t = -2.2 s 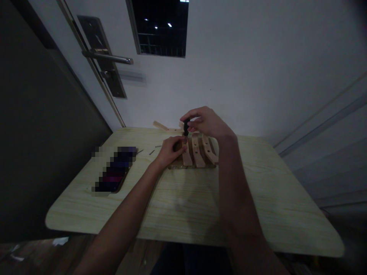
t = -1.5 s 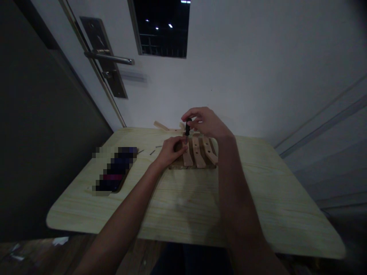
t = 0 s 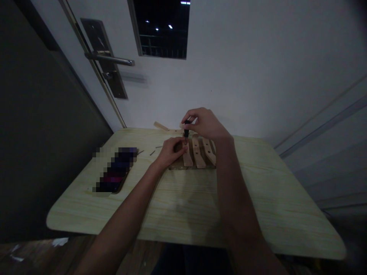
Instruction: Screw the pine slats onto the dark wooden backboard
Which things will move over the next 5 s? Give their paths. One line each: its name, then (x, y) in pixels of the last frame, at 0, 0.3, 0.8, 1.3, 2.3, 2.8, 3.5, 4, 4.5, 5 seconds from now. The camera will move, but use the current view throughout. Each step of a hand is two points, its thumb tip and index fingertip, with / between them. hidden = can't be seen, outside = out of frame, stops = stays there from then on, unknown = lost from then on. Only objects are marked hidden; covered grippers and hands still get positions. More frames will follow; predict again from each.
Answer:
right hand: (183, 127)/(182, 124) (182, 126)/(186, 123) (187, 126)/(180, 120) (183, 124)/(186, 122) (193, 127)/(182, 125) (185, 126)/(186, 123) (186, 125)/(183, 124) (181, 126)/(190, 125) (189, 124)/(181, 124) (183, 125)/(185, 124)

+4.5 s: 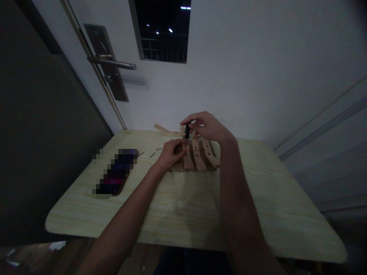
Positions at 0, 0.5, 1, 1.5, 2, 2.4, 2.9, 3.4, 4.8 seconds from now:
right hand: (189, 126)/(181, 127) (184, 127)/(185, 126) (189, 125)/(182, 125) (183, 126)/(185, 126) (188, 126)/(183, 123) (184, 126)/(183, 126) (186, 128)/(185, 126) (184, 127)/(190, 125) (188, 128)/(183, 122)

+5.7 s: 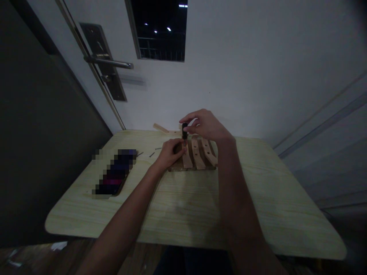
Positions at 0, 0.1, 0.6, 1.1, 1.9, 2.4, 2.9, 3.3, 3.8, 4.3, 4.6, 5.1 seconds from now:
right hand: (185, 129)/(181, 125) (183, 130)/(184, 126) (188, 127)/(181, 126) (187, 126)/(188, 127) (182, 127)/(189, 126) (188, 124)/(183, 124) (185, 126)/(184, 122) (185, 128)/(183, 124) (186, 127)/(180, 125) (185, 125)/(179, 123) (184, 124)/(179, 123) (184, 123)/(181, 121)

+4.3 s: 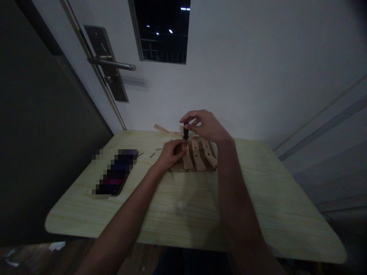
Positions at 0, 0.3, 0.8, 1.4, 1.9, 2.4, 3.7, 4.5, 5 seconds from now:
right hand: (186, 127)/(180, 124) (185, 125)/(180, 124) (186, 124)/(182, 122) (184, 124)/(184, 121) (181, 128)/(191, 127) (182, 127)/(187, 129) (189, 125)/(184, 125) (182, 128)/(195, 129) (184, 128)/(186, 127)

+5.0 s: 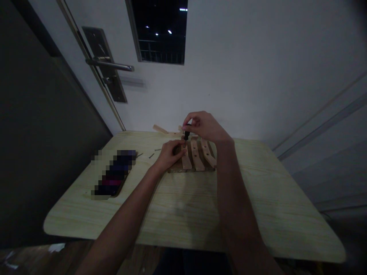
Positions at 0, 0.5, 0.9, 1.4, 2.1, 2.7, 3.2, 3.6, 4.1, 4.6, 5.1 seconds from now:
right hand: (182, 128)/(185, 128) (188, 125)/(182, 124) (188, 124)/(183, 124) (186, 127)/(183, 125) (186, 127)/(183, 123) (187, 126)/(182, 122) (183, 128)/(185, 127) (182, 128)/(187, 127) (189, 124)/(181, 125) (180, 128)/(186, 127) (186, 126)/(180, 125)

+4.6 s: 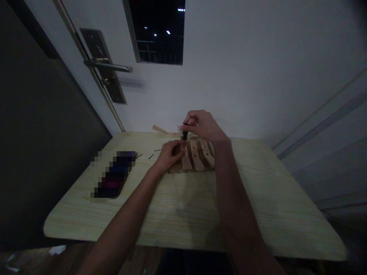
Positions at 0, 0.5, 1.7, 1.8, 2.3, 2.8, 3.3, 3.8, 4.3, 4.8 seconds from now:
right hand: (180, 129)/(185, 128) (185, 126)/(179, 125) (179, 129)/(187, 128) (179, 129)/(187, 128) (184, 126)/(181, 126) (186, 126)/(180, 125) (187, 126)/(180, 126) (185, 127)/(182, 126) stops

